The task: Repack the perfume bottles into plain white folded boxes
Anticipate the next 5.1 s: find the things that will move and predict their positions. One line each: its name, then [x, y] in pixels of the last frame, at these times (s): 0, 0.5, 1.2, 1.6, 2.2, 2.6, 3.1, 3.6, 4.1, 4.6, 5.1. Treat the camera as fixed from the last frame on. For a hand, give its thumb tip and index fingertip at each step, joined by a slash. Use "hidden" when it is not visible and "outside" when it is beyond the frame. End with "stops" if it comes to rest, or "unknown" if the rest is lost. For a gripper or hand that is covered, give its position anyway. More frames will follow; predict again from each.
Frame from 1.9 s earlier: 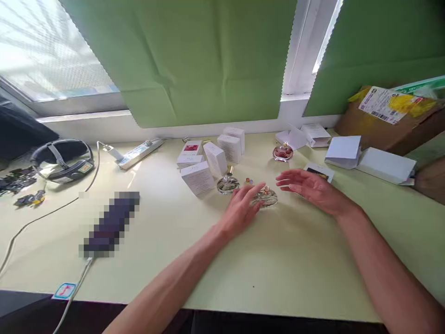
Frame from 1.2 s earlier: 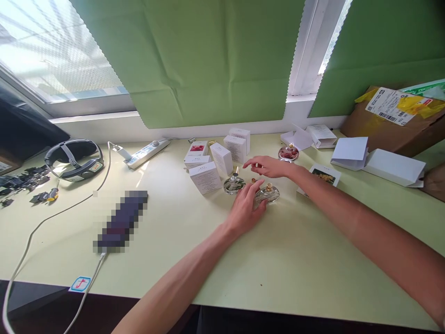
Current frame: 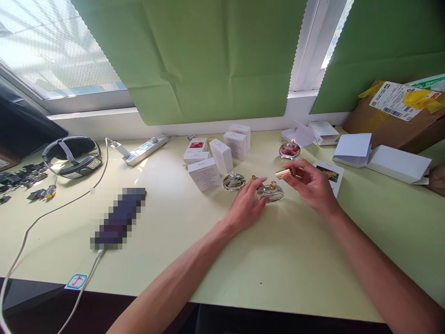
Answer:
gold bottle cap: [283, 173] [278, 177] [273, 183] [271, 181] [269, 181] [269, 181] [270, 181] [262, 172] [264, 171] [296, 153] [298, 155]
round clear glass perfume bottle: [271, 193] [272, 193] [272, 193] [271, 191] [269, 190] [268, 188] [269, 189] [261, 185] [266, 188] [285, 168] [285, 170]
white printed perfume box with yellow flower picture: [329, 176] [329, 176] [329, 176] [329, 176] [329, 176] [329, 176] [329, 176] [291, 202] [280, 224] [279, 223] [282, 231]
left hand: [267, 199]/[267, 179] [267, 199]/[266, 179] [269, 201]/[270, 176] [264, 198]/[269, 175] [263, 196]/[268, 174] [262, 195]/[268, 175] [263, 197]/[268, 176] [258, 189]/[250, 168] [261, 191]/[254, 170] [271, 202]/[264, 186] [274, 206]/[270, 190]
right hand: [285, 176]/[284, 170] [280, 180]/[281, 173] [283, 180]/[278, 168] [272, 195]/[267, 171] [272, 194]/[267, 173] [271, 193]/[267, 174] [336, 151]/[337, 147] [289, 182]/[289, 182] [273, 189]/[267, 176] [292, 168]/[292, 162] [291, 168]/[292, 165]

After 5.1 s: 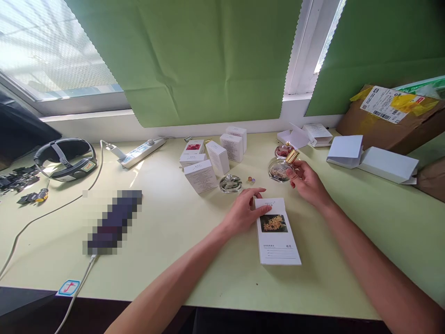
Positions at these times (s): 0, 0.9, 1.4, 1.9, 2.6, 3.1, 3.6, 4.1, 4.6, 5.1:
gold bottle cap: [292, 157] [298, 154] [286, 158] [300, 151] [300, 150] [315, 149] [329, 141] [298, 159] stops
round clear glass perfume bottle: [280, 172] [282, 171] [277, 173] [287, 166] [286, 168] [290, 166] [304, 156] [292, 169] stops
white printed perfume box with yellow flower picture: [277, 232] [285, 202] [289, 204] [280, 196] [274, 198] [264, 189] [266, 202] [275, 217] [273, 217] [276, 213]
plain white folded cardboard insert: [293, 136] [293, 136] [293, 136] [293, 136] [293, 136] [293, 136] [293, 136] [293, 136] [293, 135] [341, 103]
left hand: [270, 207]/[266, 191] [253, 196]/[261, 200] [273, 222]/[272, 216] [257, 192]/[259, 190] [264, 194]/[255, 184] [258, 196]/[252, 172] [259, 200]/[256, 176] [265, 201]/[265, 187] stops
right hand: [286, 169]/[287, 166] [291, 170]/[283, 161] [283, 172]/[279, 163] [294, 165]/[292, 158] [293, 166]/[291, 158] [302, 168]/[298, 156] [310, 160]/[313, 151] [294, 172]/[296, 164] [299, 140]/[306, 138] [359, 88]/[363, 90]

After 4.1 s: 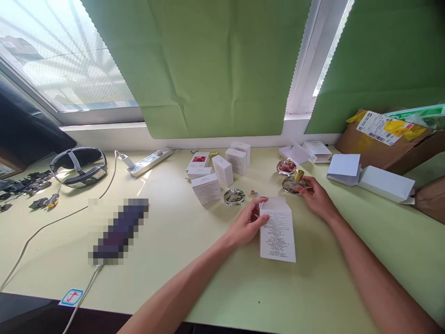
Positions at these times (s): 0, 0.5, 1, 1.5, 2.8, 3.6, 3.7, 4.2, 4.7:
white printed perfume box with yellow flower picture: [277, 232] [276, 232] [278, 228] [281, 240] [281, 240] [279, 227] [276, 224] [275, 219] [277, 219]
plain white folded cardboard insert: [294, 152] [295, 152] [337, 128] [285, 200] [272, 198] [293, 181] [300, 182] [304, 184] [302, 189]
left hand: [268, 215]/[268, 202] [268, 215]/[267, 202] [267, 215]/[266, 201] [274, 227]/[266, 200] [259, 207]/[258, 188] [274, 221]/[271, 207] [274, 222]/[273, 207] [273, 221]/[267, 202] [274, 222]/[266, 195]
right hand: [296, 187]/[298, 180] [300, 156]/[307, 154] [353, 116]/[357, 117] [282, 177]/[288, 182] [280, 209]/[269, 194] [298, 192]/[297, 179] [304, 197]/[307, 177] [309, 197]/[309, 174] [311, 199]/[306, 184]

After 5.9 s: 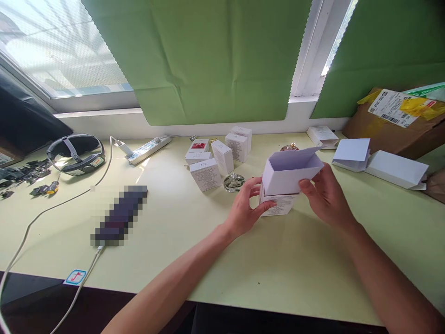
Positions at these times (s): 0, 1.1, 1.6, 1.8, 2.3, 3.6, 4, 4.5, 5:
gold bottle cap: [303, 159] [303, 159] [303, 159] [303, 159] [303, 159] [311, 153] [338, 136] [282, 167] [351, 131]
round clear glass perfume bottle: [298, 169] [298, 169] [298, 169] [298, 169] [298, 169] [300, 169] [308, 162] [273, 181] [318, 152]
white printed perfume box with yellow flower picture: [277, 203] [274, 198] [271, 196] [271, 192] [273, 192] [272, 199] [274, 200] [273, 203] [271, 194]
plain white folded cardboard insert: [291, 172] [282, 177] [273, 180] [272, 185] [273, 194] [272, 189] [275, 191] [273, 187] [271, 182]
left hand: [275, 205]/[264, 181] [261, 193]/[265, 176] [260, 190]/[263, 177] [261, 192]/[264, 178] [259, 201]/[264, 184] [260, 196]/[270, 182] [263, 196]/[271, 180] [264, 195]/[267, 180] [261, 193]/[264, 175]
right hand: [299, 182]/[299, 165] [303, 175]/[290, 167] [289, 182]/[282, 174] [287, 187]/[281, 174] [285, 200]/[276, 180] [307, 169]/[304, 169] [316, 166]/[311, 163] [285, 187]/[280, 175] [323, 158]/[315, 154]

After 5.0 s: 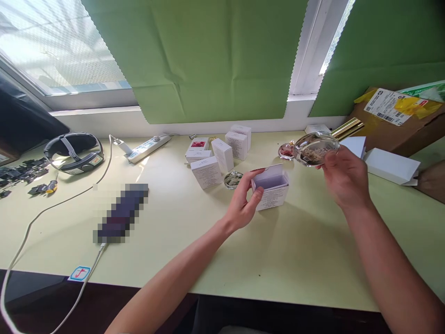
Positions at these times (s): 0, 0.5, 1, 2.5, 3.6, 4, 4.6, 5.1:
gold bottle cap: [347, 129] [311, 154] [312, 153] [312, 153] [335, 135] [272, 155] [265, 168] [262, 171]
round clear glass perfume bottle: [316, 149] [305, 165] [305, 165] [305, 165] [304, 154] [267, 171] [266, 178] [266, 179]
plain white folded cardboard insert: [270, 179] [273, 186] [275, 189] [267, 181] [267, 182] hidden hidden hidden
left hand: [261, 190]/[263, 172] [264, 195]/[269, 178] [267, 199]/[274, 182] [257, 187]/[261, 171] [259, 184]/[261, 170] [258, 184]/[257, 169] [261, 187]/[261, 170] [262, 188]/[261, 174]
right hand: [321, 156]/[313, 152] [308, 166]/[316, 161] [281, 196]/[270, 184] [274, 182]/[269, 180] [309, 159]/[306, 150] [275, 174]/[268, 161] [271, 183]/[264, 169] [273, 176]/[262, 170]

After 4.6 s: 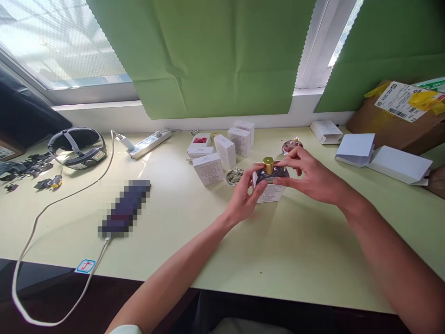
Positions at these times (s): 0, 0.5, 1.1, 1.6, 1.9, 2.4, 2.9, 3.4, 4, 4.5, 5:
gold bottle cap: [268, 165] [265, 169] [265, 170] [263, 171] [260, 173] [254, 174] [253, 173] [255, 174] [258, 176] [256, 180] [253, 182]
round clear glass perfume bottle: [269, 175] [269, 177] [269, 177] [268, 178] [268, 178] [266, 178] [265, 178] [265, 179] [263, 182] stops
left hand: [264, 185]/[264, 168] [265, 186]/[264, 172] [265, 187]/[264, 172] [265, 187]/[264, 174] [264, 185]/[264, 175] [260, 182]/[259, 177] [257, 180]/[258, 173] [260, 182]/[261, 173] [254, 174]/[266, 170] [255, 174]/[265, 169] [247, 177]/[263, 168]
right hand: [274, 181]/[268, 167] [277, 174]/[265, 168] [279, 172]/[266, 170] [276, 168]/[280, 170] [274, 168]/[278, 169] [275, 167]/[278, 167] [273, 172]/[279, 171] [270, 173]/[278, 171] [266, 176]/[264, 165] [264, 177]/[261, 166] [258, 173]/[259, 155]

